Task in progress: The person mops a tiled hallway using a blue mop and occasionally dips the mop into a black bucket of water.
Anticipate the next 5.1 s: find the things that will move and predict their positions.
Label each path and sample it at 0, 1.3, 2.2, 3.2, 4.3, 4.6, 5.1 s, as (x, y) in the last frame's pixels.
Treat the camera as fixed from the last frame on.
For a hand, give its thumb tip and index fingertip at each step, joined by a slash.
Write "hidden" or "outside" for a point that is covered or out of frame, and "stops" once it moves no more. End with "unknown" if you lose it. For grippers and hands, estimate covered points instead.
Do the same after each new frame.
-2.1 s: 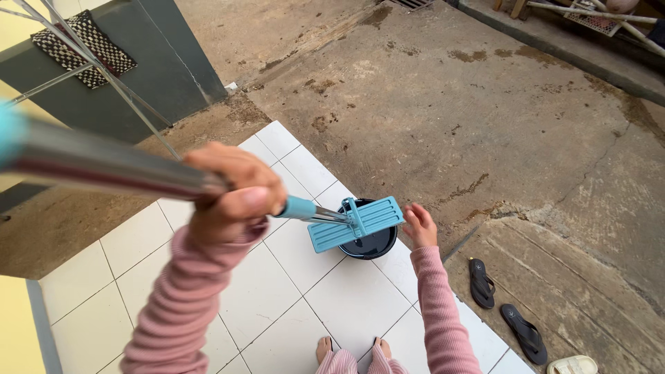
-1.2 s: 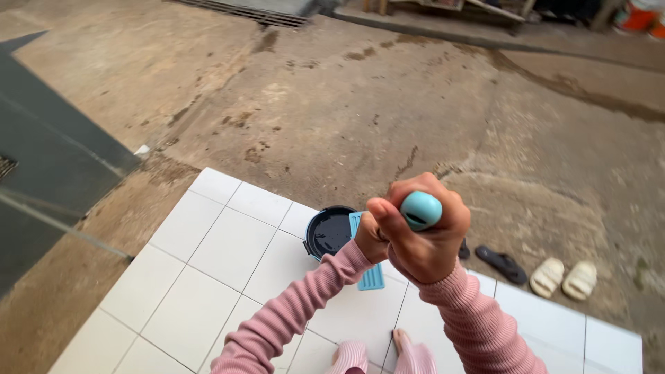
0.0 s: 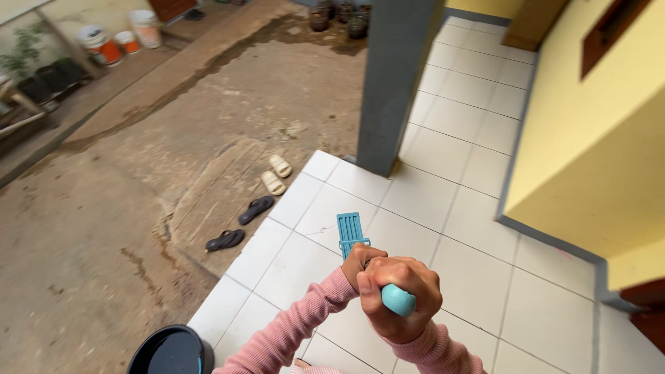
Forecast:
blue flat mop: (353, 241) (648, 277) outside outside (664, 278) (627, 261) (587, 242)
left hand: (385, 271)/(370, 271) (614, 336)/(593, 321) outside (664, 300)/outside (654, 322)/(636, 320) (621, 304)/(604, 303) (584, 284)/(572, 285)
right hand: (364, 274)/(380, 288) (656, 294)/(661, 309) outside outside outside (642, 304)/(646, 315) (610, 290)/(620, 302)

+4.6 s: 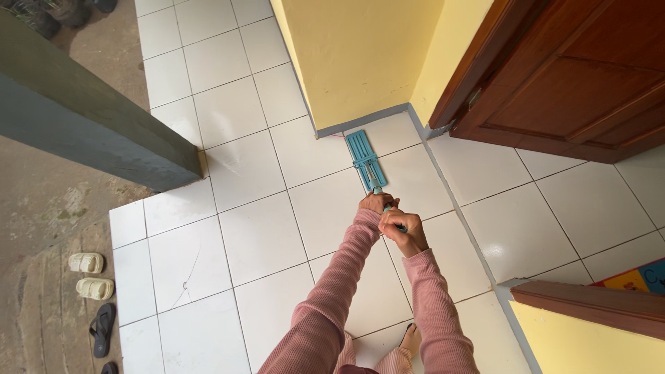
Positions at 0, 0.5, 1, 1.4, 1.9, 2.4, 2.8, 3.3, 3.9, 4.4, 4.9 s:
blue flat mop: (370, 172) (331, 184) (322, 189) (318, 171) (294, 138) (291, 149) (316, 171) (379, 187) (428, 199) (368, 191) (256, 177)
left hand: (399, 201)/(391, 206) (365, 209)/(360, 215) (368, 232)/(365, 231) (363, 215)/(365, 212) (322, 160)/(320, 163) (326, 167)/(320, 176) (358, 191)/(353, 194) (438, 210)/(428, 207) (483, 230)/(482, 225) (427, 216)/(421, 210) (317, 186)/(311, 186)
right hand: (384, 228)/(391, 237) (355, 239)/(366, 245) (362, 253)/(354, 234) (357, 225)/(356, 212) (292, 154)/(299, 153) (296, 178)/(304, 183) (335, 196)/(342, 203) (426, 204)/(425, 210) (485, 224)/(485, 241) (411, 203)/(411, 216) (278, 179)/(281, 189)

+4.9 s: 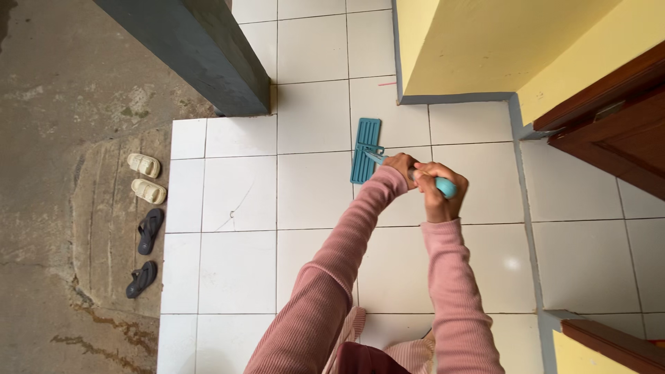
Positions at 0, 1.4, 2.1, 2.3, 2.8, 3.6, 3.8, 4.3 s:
blue flat mop: (374, 157) (296, 163) (398, 182) (438, 190) (531, 242) (536, 306) (532, 314) (539, 349)
left hand: (426, 181)/(415, 177) (332, 188)/(340, 177) (414, 220)/(437, 205) (444, 231)/(467, 219) (517, 288)/(540, 295) (493, 339)/(500, 351) (487, 342)/(492, 348) (506, 362)/(512, 365)
right hand: (423, 174)/(423, 186) (340, 191)/(344, 203) (460, 234)/(456, 243) (497, 260)/(491, 270) (609, 360)/(594, 373) outside outside outside

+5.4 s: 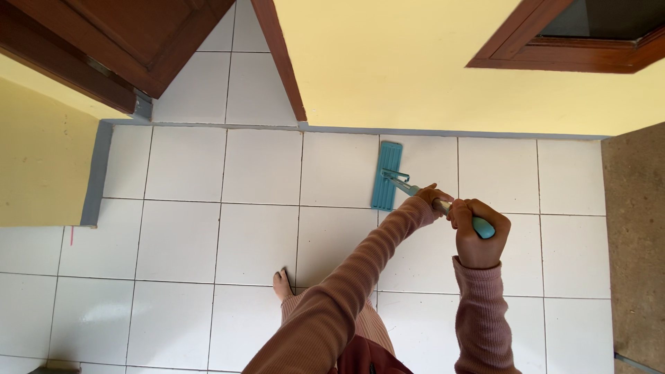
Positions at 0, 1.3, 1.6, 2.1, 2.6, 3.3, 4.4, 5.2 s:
blue flat mop: (400, 184) (277, 180) (288, 179) (335, 176) (419, 188) (442, 201) (373, 191) (436, 171)
left hand: (439, 212)/(448, 206) (315, 201)/(313, 189) (325, 202)/(327, 203) (380, 190)/(383, 189) (454, 205)/(451, 202) (467, 219)/(472, 225) (393, 201)/(389, 203) (462, 176)/(460, 180)
right hand: (459, 206)/(453, 220) (311, 217)/(316, 227) (329, 217)/(332, 223) (403, 219)/(406, 234) (496, 250)/(493, 267) (512, 276)/(510, 290) (415, 233)/(421, 238) (533, 186)/(540, 204)

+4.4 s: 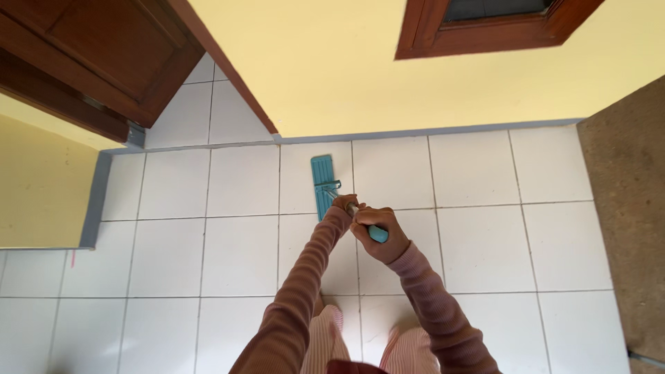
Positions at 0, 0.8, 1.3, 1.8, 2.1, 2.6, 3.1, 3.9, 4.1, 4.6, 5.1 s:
blue flat mop: (329, 193) (383, 168) (471, 175) (464, 189) (439, 201) (403, 211) (435, 211) (587, 192) (625, 209) (604, 212) (490, 196)
left hand: (361, 206)/(356, 208) (421, 175)/(418, 179) (503, 195)/(498, 198) (483, 198)/(479, 197) (465, 212)/(459, 213) (431, 241)/(425, 240) (450, 219)/(446, 220) (594, 224)/(588, 225) (624, 242)/(621, 241) (600, 253)/(595, 251) (482, 202)/(482, 204)
right hand: (354, 222)/(359, 226) (448, 165)/(456, 181) (558, 201)/(553, 214) (546, 232)/(546, 248) (515, 250)/(521, 265) (478, 280)/(482, 295) (522, 238)/(530, 240) outside outside outside (608, 252)/(612, 264)

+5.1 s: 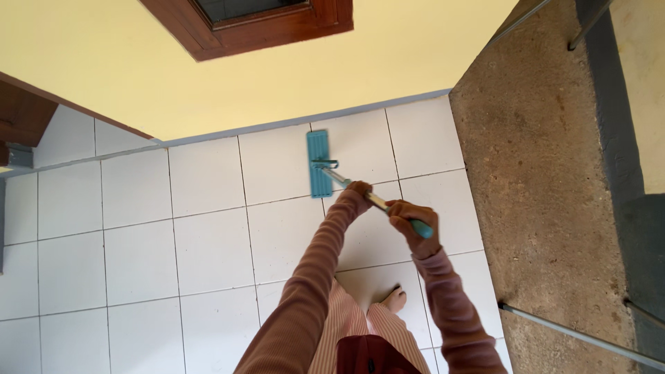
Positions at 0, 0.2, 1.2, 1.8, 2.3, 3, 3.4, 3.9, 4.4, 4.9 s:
blue flat mop: (335, 176) (313, 171) (401, 138) (469, 144) (480, 137) (468, 143) (454, 162) (482, 205) (501, 246) (497, 247)
left hand: (358, 181)/(357, 183) (347, 190)/(344, 190) (437, 156)/(431, 159) (491, 164)/(494, 168) (495, 181)/(493, 179) (488, 169)/(484, 166) (471, 188)/(468, 192) (517, 246)/(512, 243) (534, 264)/(535, 265) (505, 263)/(501, 266)
right hand: (391, 216)/(396, 226) (354, 204)/(362, 213) (493, 138)/(490, 156) (598, 180)/(584, 191) (595, 181)/(581, 197) (549, 144)/(540, 166) (519, 176)/(510, 193) (600, 239)/(581, 253) (641, 309)/(616, 324) (561, 283)/(549, 296)

